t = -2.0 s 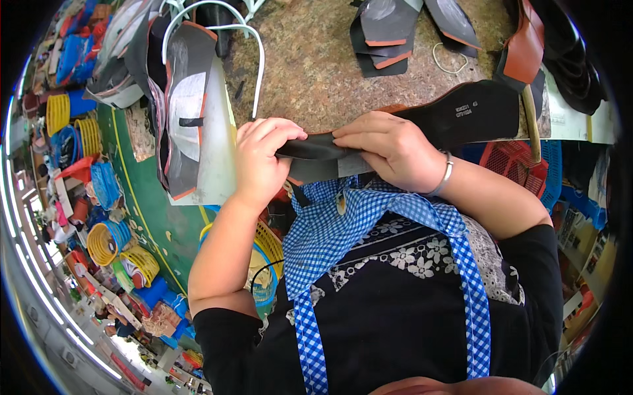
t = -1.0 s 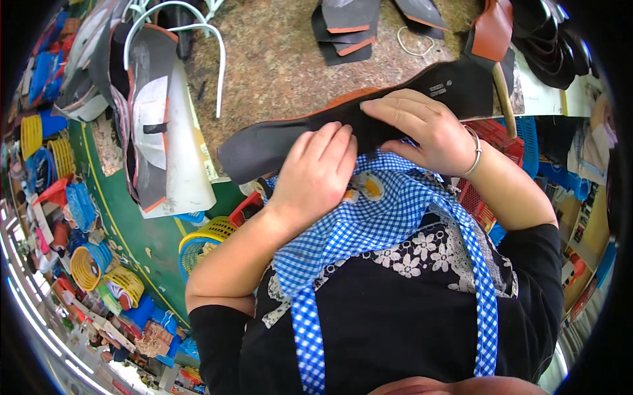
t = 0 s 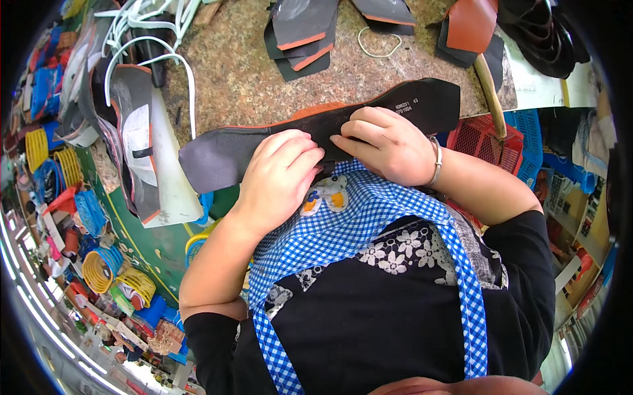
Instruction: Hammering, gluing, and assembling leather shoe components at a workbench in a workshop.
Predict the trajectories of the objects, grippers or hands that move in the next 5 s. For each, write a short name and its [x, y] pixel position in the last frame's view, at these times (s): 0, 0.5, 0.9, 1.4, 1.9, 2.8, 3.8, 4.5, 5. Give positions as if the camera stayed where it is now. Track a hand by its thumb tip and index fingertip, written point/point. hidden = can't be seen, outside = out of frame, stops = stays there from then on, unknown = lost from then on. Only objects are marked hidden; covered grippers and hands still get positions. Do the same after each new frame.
brown leather shoe upper with black lining: [324, 128] [323, 127] [505, 10] [471, 17] stops
brown leather shoe upper with black lining: [384, 9] [384, 9] [384, 9] outside outside [348, 105] [337, 112] [328, 114] [330, 112]
pale mint foam strip: [186, 65] [186, 65] [186, 65] [186, 65] [189, 46] [441, 83] [342, 115] [310, 124] [338, 114]
left hand: [313, 172]/[321, 145] [311, 173]/[320, 152] [280, 108]/[259, 73] [334, 23]/outside [225, 28]/[206, 21] [320, 160]/[331, 135] [315, 121]/[310, 117] [263, 139]/[263, 138] [335, 165]/[345, 142]
right hand: [364, 163]/[338, 138] [357, 166]/[341, 147] [531, 20]/[522, 11] outside outside [459, 79]/[447, 73] [355, 114]/[362, 107] [342, 147]/[321, 120] [364, 120]/[370, 84]

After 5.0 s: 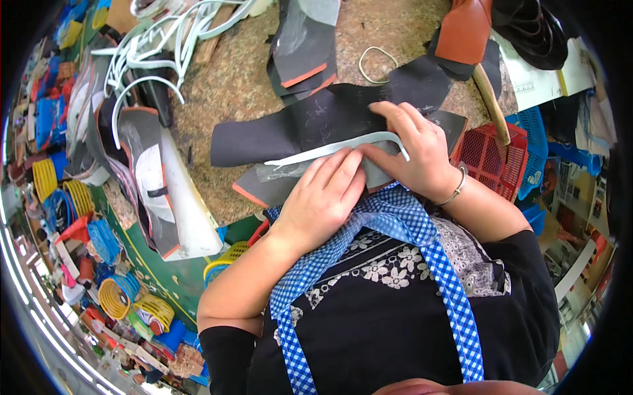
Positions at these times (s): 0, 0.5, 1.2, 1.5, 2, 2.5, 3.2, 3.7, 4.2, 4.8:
brown leather shoe upper with black lining: [338, 138] [342, 138] [363, 123] [350, 162] [343, 163] [345, 161] [338, 166] [337, 169] [341, 161] [340, 159]
pale mint foam strip: [346, 144] [350, 144] [399, 116] [284, 167] [284, 167] hidden hidden hidden hidden hidden
left hand: [347, 193]/[355, 171] [356, 190]/[357, 174] [382, 133]/[373, 124] [382, 179]/[376, 170] [392, 171]/[385, 165] [307, 167]/[318, 136] [256, 182]/[276, 160] [245, 191]/[255, 169] [310, 204]/[313, 177] [309, 201]/[317, 190]
right hand: [372, 146]/[375, 111] [412, 131]/[421, 122] [418, 144]/[419, 114] [447, 125]/[451, 120] [425, 164]/[422, 124] [368, 182]/[359, 148] [328, 192]/[319, 174] [328, 196]/[299, 183] [367, 194]/[349, 173] [356, 188]/[341, 173]

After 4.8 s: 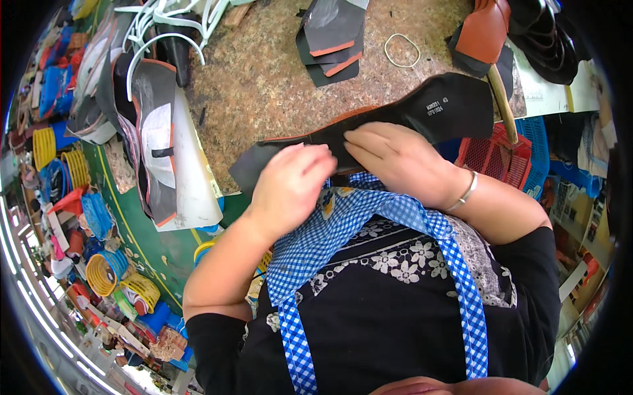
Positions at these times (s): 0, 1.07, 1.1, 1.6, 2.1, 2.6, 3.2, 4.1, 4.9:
brown leather shoe upper with black lining: [356, 136] [360, 127] [361, 127] [363, 131] [360, 127] [358, 140] [351, 133] [370, 81] [496, 13]
brown leather shoe upper with black lining: [334, 16] [334, 16] [334, 16] [334, 16] [334, 16] [334, 16] [334, 16] [334, 16] outside
left hand: [319, 177]/[329, 165] [368, 153]/[370, 138] [365, 155]/[371, 141] [368, 176]/[371, 144] [385, 154]/[390, 139] [376, 177]/[381, 163] [339, 172]/[348, 146] [333, 113]/[302, 66] outside
right hand: [371, 167]/[357, 149] [410, 144]/[391, 123] [410, 144]/[389, 124] [424, 150]/[408, 111] [416, 153]/[406, 118] [443, 146]/[427, 115] [373, 164]/[369, 145] [412, 118]/[410, 93] [500, 14]/[521, 15]

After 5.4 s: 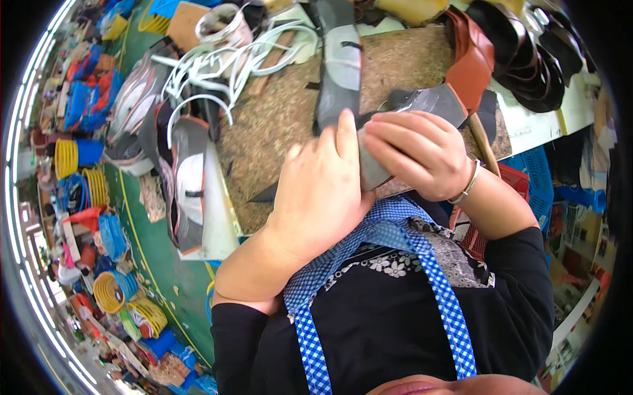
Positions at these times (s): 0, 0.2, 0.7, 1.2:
brown leather shoe upper with black lining: [374, 153] [345, 128] [352, 169] [348, 182]
left hand: [353, 168]/[343, 103] [330, 176]/[333, 147] [336, 218]/[339, 191] [268, 68]/[265, 54]
right hand: [395, 155]/[373, 131] [376, 173]/[362, 150] [373, 210]/[360, 194] [368, 226]/[363, 212]

